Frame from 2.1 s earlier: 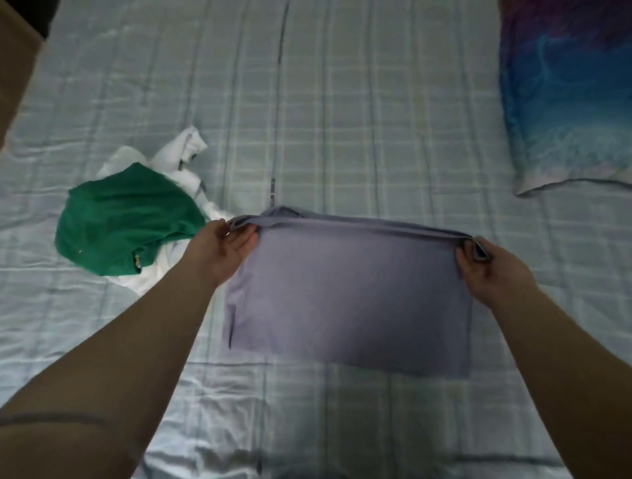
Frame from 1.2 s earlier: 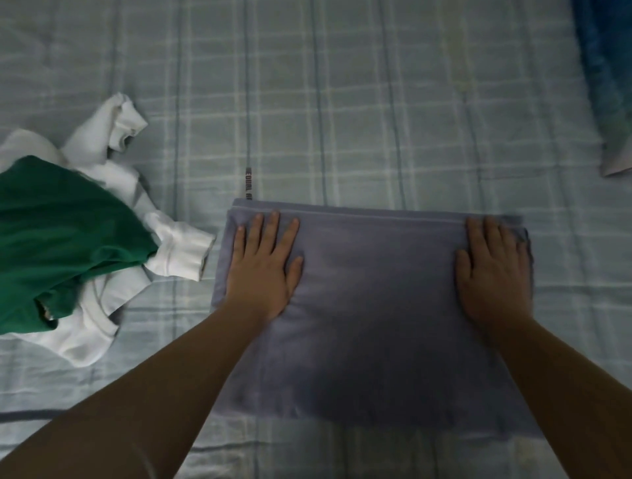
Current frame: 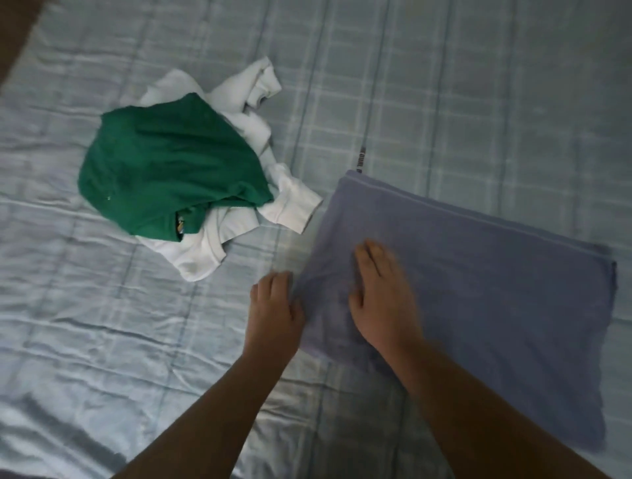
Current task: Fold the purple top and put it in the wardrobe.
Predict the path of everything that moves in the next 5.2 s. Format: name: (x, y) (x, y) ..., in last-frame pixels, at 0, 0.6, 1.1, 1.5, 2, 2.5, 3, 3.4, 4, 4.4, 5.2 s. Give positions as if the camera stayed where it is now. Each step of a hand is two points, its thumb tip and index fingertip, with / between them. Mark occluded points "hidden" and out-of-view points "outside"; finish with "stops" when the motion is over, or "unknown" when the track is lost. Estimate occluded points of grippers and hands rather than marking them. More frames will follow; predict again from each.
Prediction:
purple top: (454, 301) (441, 280) (449, 290) (517, 323) (526, 326) (541, 330) (533, 328) stops
left hand: (297, 303)/(288, 278) (296, 315)/(289, 311) (314, 327)/(308, 318) (462, 383)/(456, 383) (579, 457)/(596, 424) (601, 447)/(605, 424) (483, 387)/(479, 348) (519, 313)/(511, 271) (492, 377)/(496, 339) (444, 411)/(468, 382) outside/(444, 459)
right hand: (357, 285)/(363, 250) (328, 211)/(336, 199) (371, 210)/(363, 198) (522, 244)/(527, 216) outside outside (558, 416)/(569, 377) (572, 325)/(584, 290) (547, 398)/(550, 359) (562, 436)/(556, 398) outside

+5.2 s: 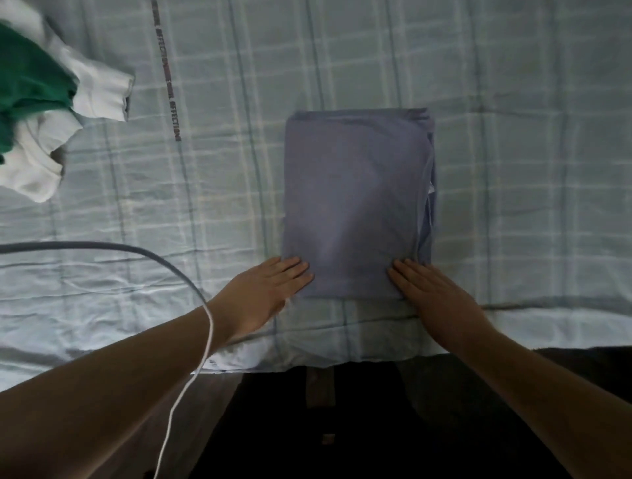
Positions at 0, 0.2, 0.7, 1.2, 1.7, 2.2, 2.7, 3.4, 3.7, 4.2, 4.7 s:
purple top: (357, 204) (358, 201) (365, 153) (360, 148) (360, 148) (362, 153) (231, 120) hidden hidden hidden hidden
left hand: (280, 296)/(307, 271) (288, 282)/(310, 261) (291, 113)/(295, 120) (341, 166)/(337, 130) (322, 156)/(308, 122) (311, 137)/(303, 150) outside/(93, 107) unknown
right hand: (424, 299)/(394, 271) (432, 292)/(394, 268) (442, 110)/(437, 100) (380, 150)/(386, 114) (393, 146)/(405, 116) (400, 144)/(416, 151) (390, 41)/(359, 19) unknown

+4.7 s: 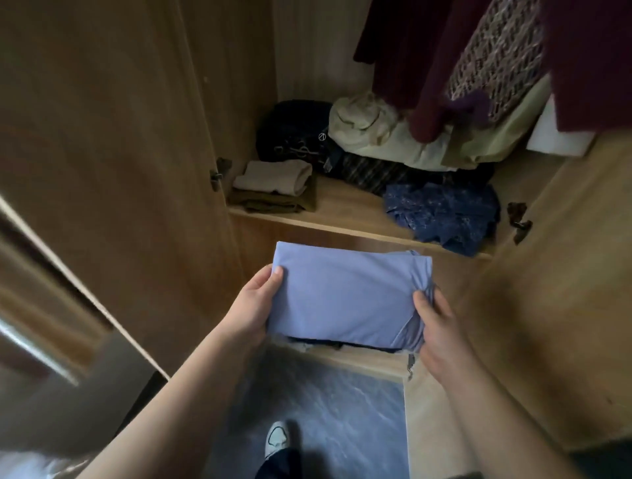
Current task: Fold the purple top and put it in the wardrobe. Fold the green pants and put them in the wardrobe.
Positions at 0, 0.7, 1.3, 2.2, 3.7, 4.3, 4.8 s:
purple top: (350, 297) (351, 199) (349, 201) (352, 196) hidden hidden hidden
left hand: (282, 266)/(293, 269) (318, 173)/(315, 189) (327, 205)/(325, 196) (354, 213)/(352, 196) outside unknown
right hand: (411, 286)/(406, 279) (389, 197)/(390, 195) (367, 211)/(369, 200) (357, 222)/(359, 207) outside unknown

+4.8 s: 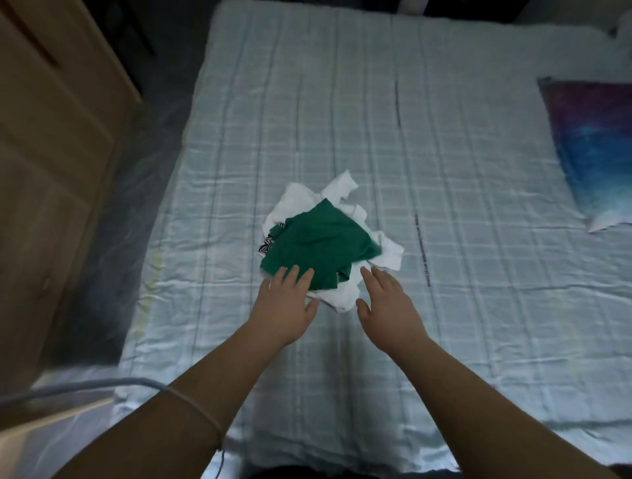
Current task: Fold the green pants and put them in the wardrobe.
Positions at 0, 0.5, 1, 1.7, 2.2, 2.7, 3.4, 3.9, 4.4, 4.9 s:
green pants: (318, 245) (318, 245) (323, 238) (423, 292) (585, 369) outside (622, 339) (587, 320) (609, 289) (575, 297)
left hand: (315, 295)/(308, 264) (320, 285)/(316, 258) (311, 265)/(316, 257) (419, 249)/(441, 252) outside outside outside (574, 131)/(590, 128) (590, 126)/(618, 121) (565, 110)/(610, 62)
right hand: (359, 298)/(367, 266) (343, 275)/(343, 249) (350, 263)/(344, 252) (510, 255)/(501, 232) outside outside outside outside outside outside

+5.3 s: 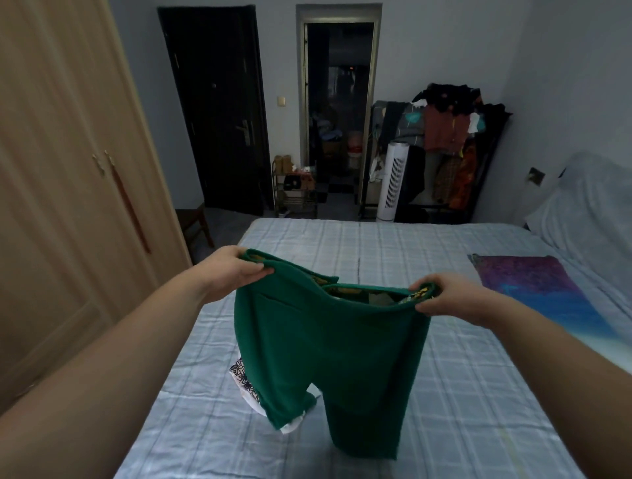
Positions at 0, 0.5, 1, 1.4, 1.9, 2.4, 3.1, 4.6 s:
green pants: (331, 348) (338, 336) (333, 354) (338, 382) (340, 388) (332, 380) (363, 355) (457, 466)
left hand: (263, 268)/(269, 267) (251, 251)/(257, 251) (250, 278)/(259, 280) (276, 312)/(285, 320) (352, 343)/(357, 331) (313, 315)/(325, 305) (304, 270)/(308, 268) (396, 345)/(397, 345)
right hand: (417, 307)/(413, 295) (428, 267)/(417, 266) (423, 298)/(409, 292) (409, 315)/(392, 322) (361, 332)/(335, 330) (393, 334)/(394, 311) (395, 294)/(379, 279) (490, 361)/(480, 348)

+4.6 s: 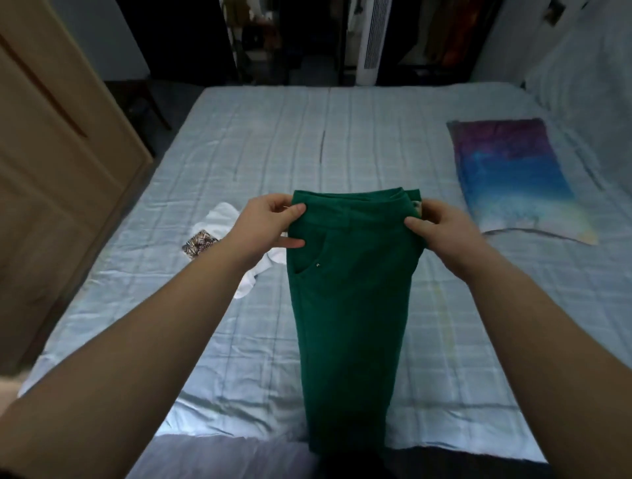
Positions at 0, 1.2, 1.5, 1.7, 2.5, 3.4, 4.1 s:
green pants: (351, 316) (346, 315) (346, 322) (345, 319) (346, 321) (345, 332) (346, 270)
left hand: (301, 208)/(305, 209) (317, 283)/(308, 276) (316, 352)/(308, 343) (320, 386)/(307, 378) (330, 419)/(324, 411) (321, 441)/(320, 434) (322, 260)/(321, 250)
right hand: (406, 221)/(399, 207) (372, 281)/(378, 272) (372, 352)/(380, 345) (368, 397)/(378, 391) (370, 430)/(377, 420) (386, 435)/(387, 416) (371, 264)/(370, 257)

